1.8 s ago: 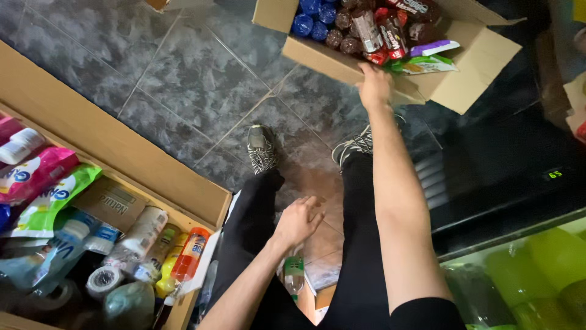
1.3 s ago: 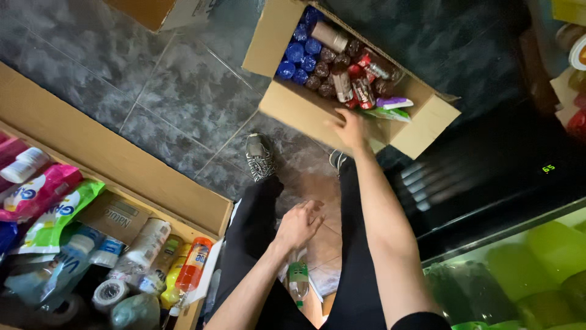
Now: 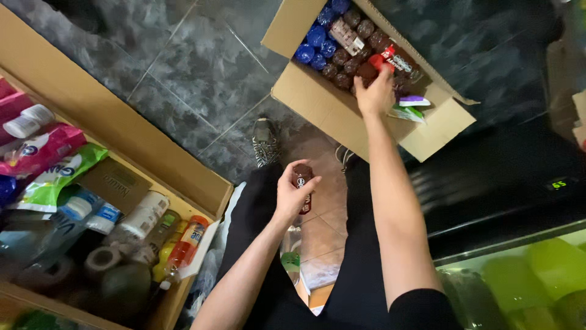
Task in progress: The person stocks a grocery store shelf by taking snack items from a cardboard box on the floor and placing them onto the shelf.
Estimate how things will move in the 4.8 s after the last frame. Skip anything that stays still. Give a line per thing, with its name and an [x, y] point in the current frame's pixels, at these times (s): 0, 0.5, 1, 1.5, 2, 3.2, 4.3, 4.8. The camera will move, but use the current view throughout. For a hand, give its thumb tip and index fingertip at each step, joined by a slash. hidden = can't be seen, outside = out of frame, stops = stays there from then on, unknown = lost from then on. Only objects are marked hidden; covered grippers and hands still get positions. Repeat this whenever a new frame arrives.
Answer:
brown cookie roll with red label: [303, 188] [339, 225] outside hidden hidden hidden hidden hidden
brown cookie roll with red label: [365, 75] [413, 138] outside hidden hidden hidden hidden hidden
left hand: [322, 180]/[308, 162] [327, 185]/[321, 178] [439, 266]/[418, 242] outside unknown
right hand: [355, 77]/[379, 68] [377, 119]/[398, 115] [501, 272]/[529, 249] outside unknown

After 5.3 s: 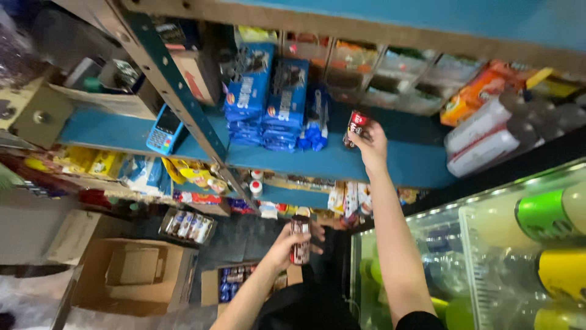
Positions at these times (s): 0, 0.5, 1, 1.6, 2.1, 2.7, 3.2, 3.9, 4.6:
brown cookie roll with red label: [299, 240] [294, 242] [287, 241] [301, 243] [311, 230] [308, 215] [351, 122] [351, 121] hidden
brown cookie roll with red label: [355, 129] [341, 107] [339, 104] hidden hidden [346, 101] [346, 101] hidden hidden
left hand: [309, 234]/[317, 225] [305, 236]/[312, 227] [298, 235]/[306, 227] [300, 232]/[307, 225] [314, 230]/[309, 213] [327, 242]/[324, 230] [304, 237]/[304, 231] [266, 277]/[267, 283] [242, 329]/[242, 329]
right hand: [346, 133]/[361, 118] [333, 108]/[345, 104] [332, 112]/[348, 99] [313, 235]/[310, 230] [302, 247]/[310, 228] [306, 230]/[313, 203] [339, 132]/[360, 115] [341, 127]/[352, 116] [279, 275]/[279, 264]

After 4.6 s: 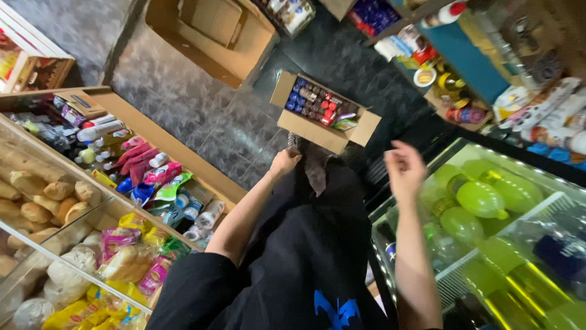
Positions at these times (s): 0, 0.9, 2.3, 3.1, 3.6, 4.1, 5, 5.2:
brown cookie roll with red label: [335, 100] [325, 99] [310, 109] [306, 170] [322, 173] [374, 153] [498, 146] [517, 149]
brown cookie roll with red label: [309, 94] [309, 94] [298, 94] [366, 178] [399, 182] [443, 187] outside outside
left hand: [302, 155]/[300, 152] [329, 134]/[330, 134] [315, 115]/[309, 102] [318, 171]/[315, 157] [340, 178]/[344, 159] [398, 150]/[396, 141] [538, 151]/[542, 128] [560, 161]/[566, 130]
right hand: [392, 151]/[401, 141] [325, 107]/[327, 97] [301, 102]/[307, 93] [376, 173]/[359, 156] [419, 176]/[393, 160] [424, 177]/[435, 169] outside outside

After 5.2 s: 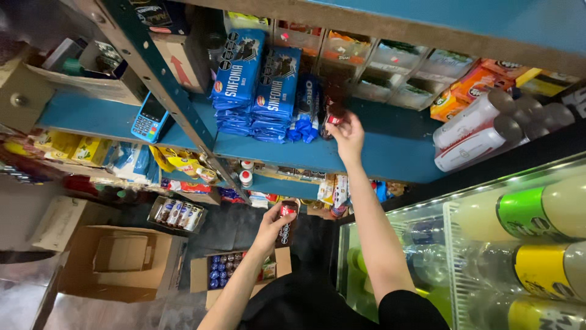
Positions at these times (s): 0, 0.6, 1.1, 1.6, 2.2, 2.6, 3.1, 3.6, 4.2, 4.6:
brown cookie roll with red label: [287, 223] [286, 223] [286, 216] [307, 199] [332, 124] [336, 124] hidden hidden hidden hidden
brown cookie roll with red label: [332, 122] [331, 114] [332, 109] stops
brown cookie roll with red label: hidden hidden hidden hidden hidden hidden hidden [220, 277] [242, 279] [237, 280]
left hand: [298, 217]/[295, 203] [299, 216]/[296, 204] [298, 215]/[291, 205] [308, 212]/[295, 186] [243, 273]/[241, 278] [223, 287]/[223, 294] [212, 300]/[211, 300] [225, 308]/[224, 307] [241, 290]/[238, 285] [237, 289]/[235, 285]
right hand: [326, 124]/[343, 109] [322, 125]/[337, 116] [313, 177]/[318, 173] [297, 210]/[309, 195] [320, 135]/[334, 124] [320, 139]/[339, 123] [284, 232]/[288, 229] [239, 308]/[239, 303] [236, 287]/[243, 280] [234, 287]/[243, 281]

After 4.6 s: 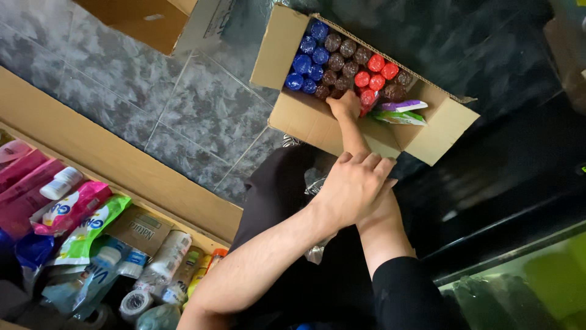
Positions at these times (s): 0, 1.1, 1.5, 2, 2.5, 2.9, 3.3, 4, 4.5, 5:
brown cookie roll with red label: [340, 93] [361, 159] [358, 186] outside hidden hidden hidden hidden hidden hidden
brown cookie roll with red label: [394, 93] [390, 92] [398, 121] outside hidden hidden hidden hidden hidden hidden
left hand: [390, 184]/[386, 168] [346, 167]/[356, 146] [353, 192]/[346, 173] outside unknown
right hand: [326, 100]/[342, 97] [386, 97]/[402, 84] [393, 130]/[415, 121] outside unknown

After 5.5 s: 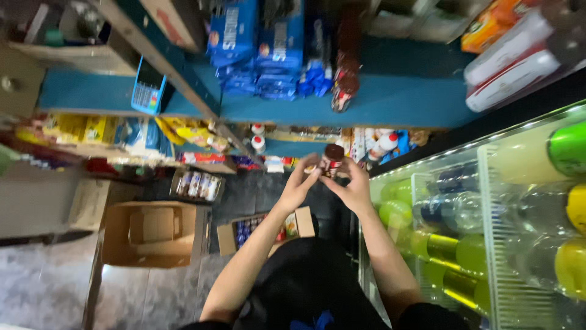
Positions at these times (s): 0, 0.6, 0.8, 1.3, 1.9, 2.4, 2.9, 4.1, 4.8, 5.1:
brown cookie roll with red label: [332, 162] [377, 32] [369, 31] [374, 53] hidden hidden hidden hidden hidden hidden
brown cookie roll with red label: hidden hidden hidden hidden hidden hidden hidden [284, 223] [268, 255] [264, 254]
green snack pouch: [291, 226] [291, 226] [291, 226] [291, 226] [291, 226] [291, 226] [284, 223] [247, 225] stops
left hand: [319, 172]/[316, 152] [277, 216]/[276, 215] [279, 214]/[279, 214] [278, 219]/[278, 221] [255, 266]/[253, 266] [271, 273]/[270, 272] [302, 267]/[301, 265] [270, 257]/[270, 253] [270, 262]/[262, 255] [268, 260]/[258, 255]
right hand: [319, 180]/[331, 160] [365, 46]/[385, 31] [364, 31]/[371, 28] [364, 54]/[379, 37] [369, 173]/[368, 178] [282, 258]/[286, 254] [282, 239]/[280, 228] [283, 226]/[288, 221] [262, 235]/[261, 241] [267, 242]/[262, 234]

